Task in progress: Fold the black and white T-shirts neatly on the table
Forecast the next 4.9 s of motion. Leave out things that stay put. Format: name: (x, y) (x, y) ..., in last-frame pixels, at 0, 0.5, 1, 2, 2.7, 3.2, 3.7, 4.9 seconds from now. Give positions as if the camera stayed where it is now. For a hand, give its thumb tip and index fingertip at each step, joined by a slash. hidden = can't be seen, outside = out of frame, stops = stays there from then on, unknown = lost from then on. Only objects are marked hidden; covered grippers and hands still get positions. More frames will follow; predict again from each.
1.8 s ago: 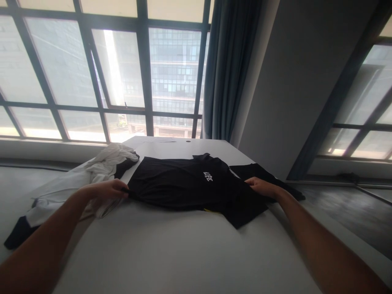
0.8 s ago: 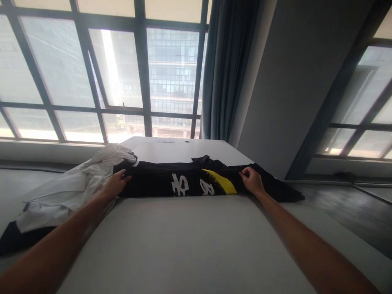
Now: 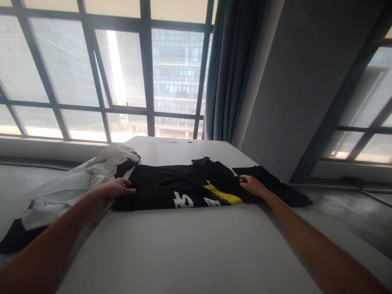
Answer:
left hand: (135, 191)/(131, 188) (135, 177)/(135, 175) (142, 177)/(142, 174) (149, 186)/(145, 177) (146, 190)/(140, 179) (150, 191)/(150, 180) unknown
right hand: (239, 183)/(236, 179) (229, 172)/(228, 170) (224, 171)/(225, 167) (213, 183)/(219, 178) (244, 188)/(247, 190) (243, 183)/(243, 181) (222, 186)/(225, 180) (210, 161)/(207, 156)

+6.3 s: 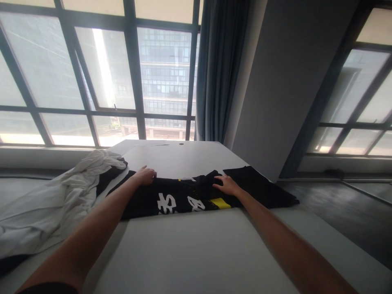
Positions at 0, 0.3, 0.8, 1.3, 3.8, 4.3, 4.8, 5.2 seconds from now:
black T-shirt with white and yellow print: (178, 197) (175, 197) (174, 197) (174, 198) (176, 204) (176, 203) (176, 198) (175, 198)
left hand: (154, 179)/(156, 179) (147, 181)/(148, 178) (117, 187)/(123, 185) (109, 192)/(118, 188) (85, 229)/(85, 224) (120, 191)/(114, 188) unknown
right hand: (213, 185)/(213, 178) (213, 186)/(212, 177) (218, 183)/(215, 175) (217, 189)/(213, 182) (246, 207)/(242, 199) (224, 182)/(226, 177) (225, 181)/(224, 180) (204, 189)/(204, 181)

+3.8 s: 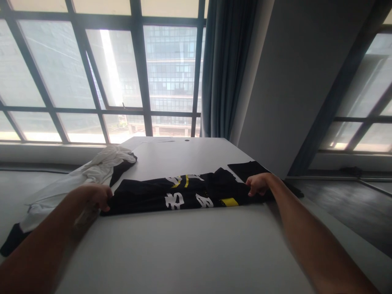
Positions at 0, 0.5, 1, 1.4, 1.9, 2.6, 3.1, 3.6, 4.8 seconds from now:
black T-shirt with white and yellow print: (182, 194) (182, 193) (182, 189) (181, 189) (181, 187) (175, 177) (172, 183) (191, 183) (190, 180)
left hand: (105, 211)/(104, 206) (132, 181)/(126, 178) unknown
right hand: (249, 198)/(245, 191) (228, 176)/(230, 171) (229, 174)/(228, 173) (209, 181)/(209, 175) (213, 176)/(213, 172) (201, 159)/(199, 151) (184, 189)/(175, 188) (209, 186)/(204, 188) (202, 182)/(205, 188)

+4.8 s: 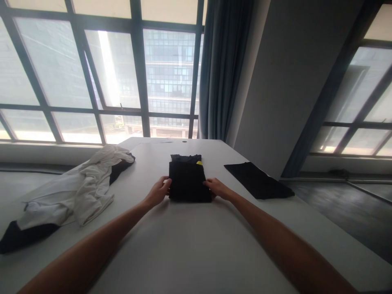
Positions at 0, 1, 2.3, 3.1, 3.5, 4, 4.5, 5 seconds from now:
left hand: (173, 180)/(172, 181) (178, 187)/(177, 175) (175, 163)/(176, 158) (176, 178)/(175, 172) (172, 194)/(176, 186) (174, 161)/(174, 166) (168, 164)/(169, 167) (184, 179)/(183, 174)
right hand: (200, 182)/(202, 187) (201, 186)/(199, 175) (201, 166)/(196, 164) (199, 179)/(199, 174) (207, 190)/(198, 183) (202, 163)/(200, 165) (194, 161)/(194, 162) (182, 177)/(180, 172)

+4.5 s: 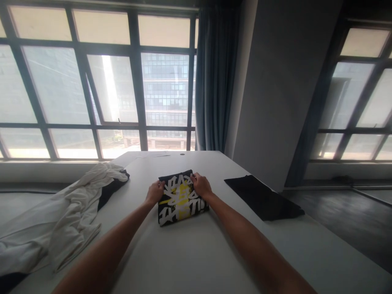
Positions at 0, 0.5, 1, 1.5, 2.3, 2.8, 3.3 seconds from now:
black T-shirt with white and yellow print: (181, 198) (179, 204) (181, 204) (181, 204) (219, 190) (254, 189) hidden
left hand: (164, 182)/(165, 185) (182, 199)/(181, 193) (172, 196)/(164, 190) (153, 199)/(150, 194) (152, 201)/(151, 198) stops
right hand: (191, 178)/(192, 179) (179, 197)/(177, 191) (190, 189)/(194, 185) (188, 199)/(196, 195) (226, 176)/(226, 173) (259, 172)/(258, 169) unknown

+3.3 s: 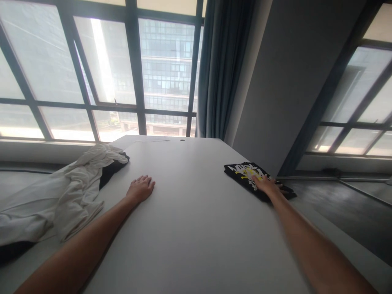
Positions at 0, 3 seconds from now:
white T-shirt: (83, 188) (185, 179)
left hand: (154, 182)/(152, 179) (160, 162)/(158, 158)

